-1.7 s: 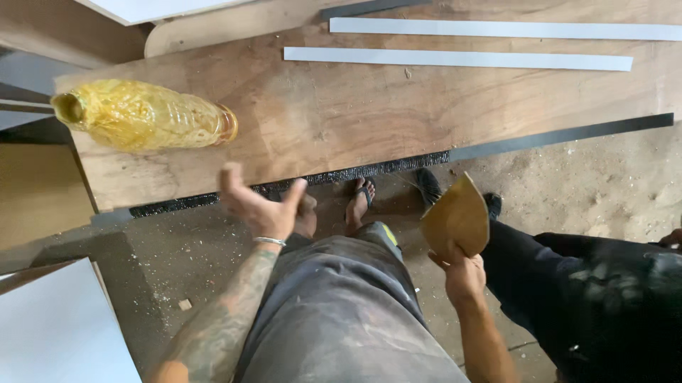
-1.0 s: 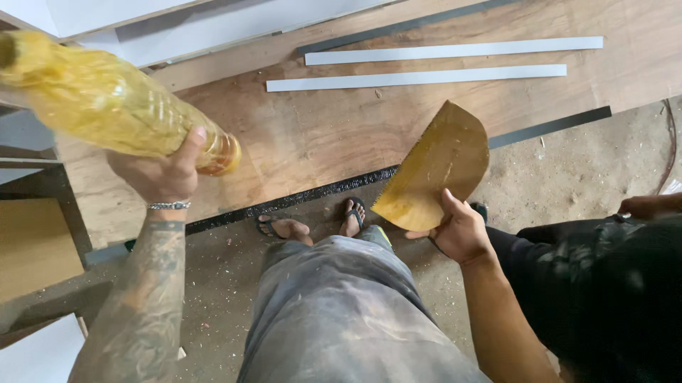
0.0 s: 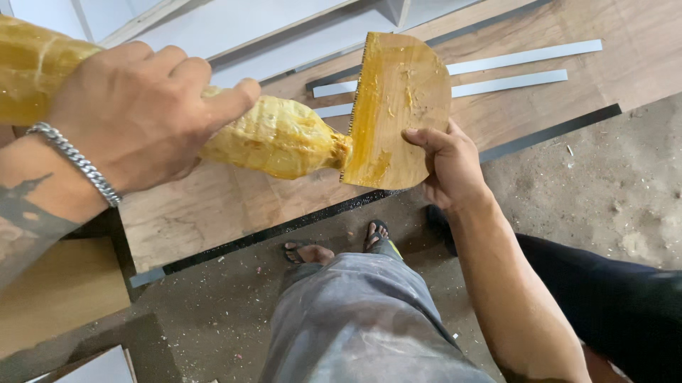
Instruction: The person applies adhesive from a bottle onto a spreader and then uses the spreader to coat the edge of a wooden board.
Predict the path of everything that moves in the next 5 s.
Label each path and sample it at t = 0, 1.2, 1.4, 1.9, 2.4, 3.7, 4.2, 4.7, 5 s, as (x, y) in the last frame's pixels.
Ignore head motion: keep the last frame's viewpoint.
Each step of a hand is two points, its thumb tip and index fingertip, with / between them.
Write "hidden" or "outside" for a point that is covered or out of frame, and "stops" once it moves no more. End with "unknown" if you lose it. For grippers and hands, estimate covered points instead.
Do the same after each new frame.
yellow plastic glue bottle: (202, 122) (361, 30) (369, 27) (382, 13) outside outside (470, 101) (347, 112) (295, 117)
notched wooden glue spreader: (396, 111) (576, 90) (578, 90) (583, 80) (587, 77) (595, 145) (596, 187) (541, 248) (524, 262)
left hand: (187, 102)/(238, 94) (370, 37)/outside (366, 21)/outside (379, 15)/outside (408, 27)/outside (425, 33)/outside (430, 146)/(438, 69) unknown
right hand: (409, 136)/(416, 119) (590, 117)/(605, 102) (589, 116)/(605, 104) (591, 107)/(623, 117) (594, 103)/(625, 108) (636, 170)/(616, 120) (654, 219)/(636, 151) (566, 287)/(552, 239) (528, 281)/(539, 256)

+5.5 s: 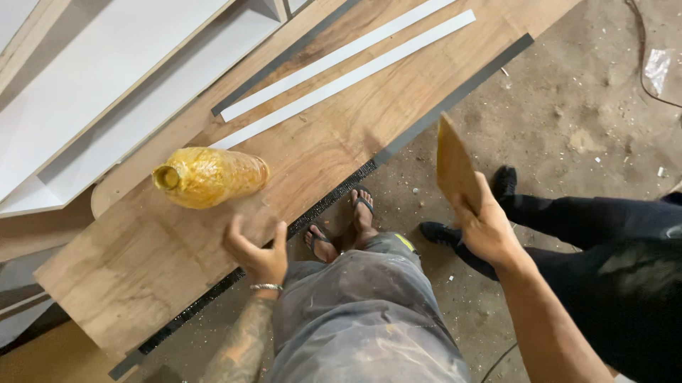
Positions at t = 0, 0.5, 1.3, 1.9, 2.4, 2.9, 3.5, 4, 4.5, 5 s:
notched wooden glue spreader: (456, 168) (412, 168) (401, 166) (404, 170) (397, 165) (400, 166) (431, 151) (432, 135) (439, 139) (440, 142)
left hand: (287, 222)/(241, 214) (351, 203)/(342, 171) (346, 194)/(341, 160) (344, 193)/(341, 156) (341, 193)/(339, 156) (341, 192)/(339, 157) (353, 190)/(353, 157) (363, 169)/(366, 131) (367, 167)/(370, 127) (367, 170)/(372, 127)
right hand: (455, 192)/(454, 175) (422, 177)/(408, 162) (411, 174)/(397, 161) (415, 177)/(400, 166) (409, 172)/(392, 161) (413, 174)/(395, 162) (458, 159)/(427, 144) (445, 144)/(427, 132) (457, 146)/(436, 133) (461, 148)/(435, 139)

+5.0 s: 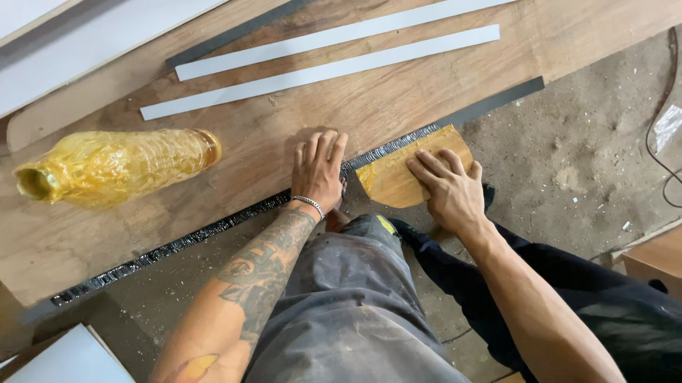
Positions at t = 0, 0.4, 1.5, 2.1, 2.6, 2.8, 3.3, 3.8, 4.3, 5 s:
notched wooden glue spreader: (413, 168) (451, 177) (454, 139) (468, 149) (467, 148) (459, 140) (456, 141) (483, 175) (514, 126) (489, 126)
left hand: (331, 176)/(345, 133) (338, 176)/(357, 151) (383, 160)/(389, 104) (384, 160)/(390, 106) (384, 162)/(386, 109) (382, 164)/(382, 110) (380, 163)/(380, 109) (383, 163)/(393, 112) (400, 151)/(421, 102) (398, 154)/(413, 101)
right hand: (433, 182)/(409, 163) (475, 205)/(452, 169) (470, 154)/(453, 132) (489, 172)/(470, 140) (488, 169)/(468, 140) (480, 159)/(459, 134) (477, 158)/(455, 135) (516, 188)/(481, 169) (538, 153)/(518, 119) (507, 156)/(495, 117)

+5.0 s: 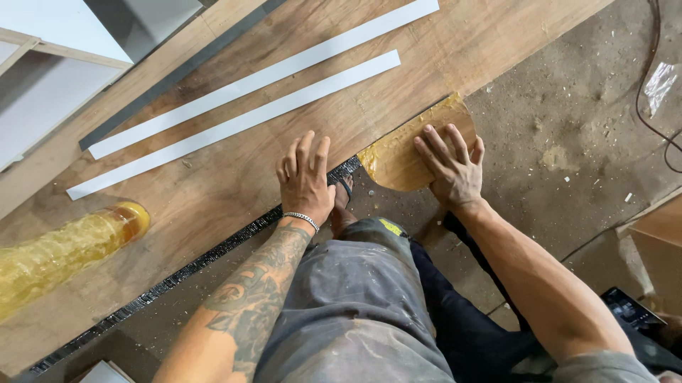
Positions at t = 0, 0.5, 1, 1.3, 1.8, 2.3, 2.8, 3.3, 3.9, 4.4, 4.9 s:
notched wooden glue spreader: (416, 146) (415, 144) (424, 152) (427, 171) (416, 150) (415, 147) (422, 149) (419, 191) (436, 140) (433, 136) (441, 147)
right hand: (441, 172)/(415, 139) (441, 170)/(415, 138) (454, 181)/(422, 144) (462, 195)/(426, 165) (445, 172)/(414, 144) (450, 173)/(414, 141) (458, 177)/(421, 142) (458, 201)/(419, 183) (466, 169)/(439, 136) (463, 157)/(434, 132) (470, 166)/(441, 142)

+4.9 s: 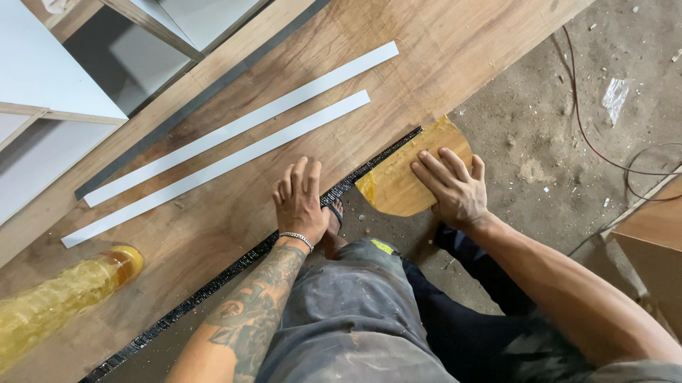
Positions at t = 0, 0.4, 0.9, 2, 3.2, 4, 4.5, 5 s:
notched wooden glue spreader: (413, 169) (428, 165) (403, 177) (412, 217) (189, 368) outside outside outside
left hand: (324, 208)/(318, 163) (323, 209)/(318, 165) (323, 209)/(319, 165) (322, 208)/(321, 167) outside outside outside outside
right hand: (441, 185)/(412, 165) (455, 187)/(428, 163) (430, 201)/(403, 178) (440, 219)/(418, 216) (211, 382)/outside outside outside outside

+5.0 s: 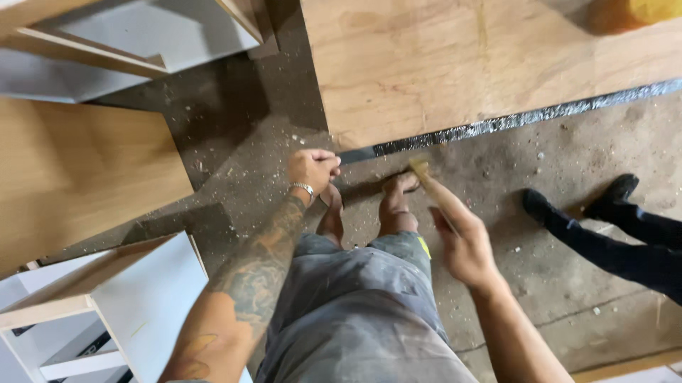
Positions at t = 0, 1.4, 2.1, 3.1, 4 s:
notched wooden glue spreader: (435, 194) (389, 170) (394, 211) (413, 164) (387, 174)
left hand: (341, 163)/(339, 160) (297, 194)/(295, 192) (298, 218)/(294, 217) (299, 222)/(294, 220) (297, 223)/(292, 222)
right hand: (432, 214)/(429, 194) (402, 197)/(382, 163) (411, 240)/(389, 202) (429, 195)/(406, 158) (401, 207)/(381, 164)

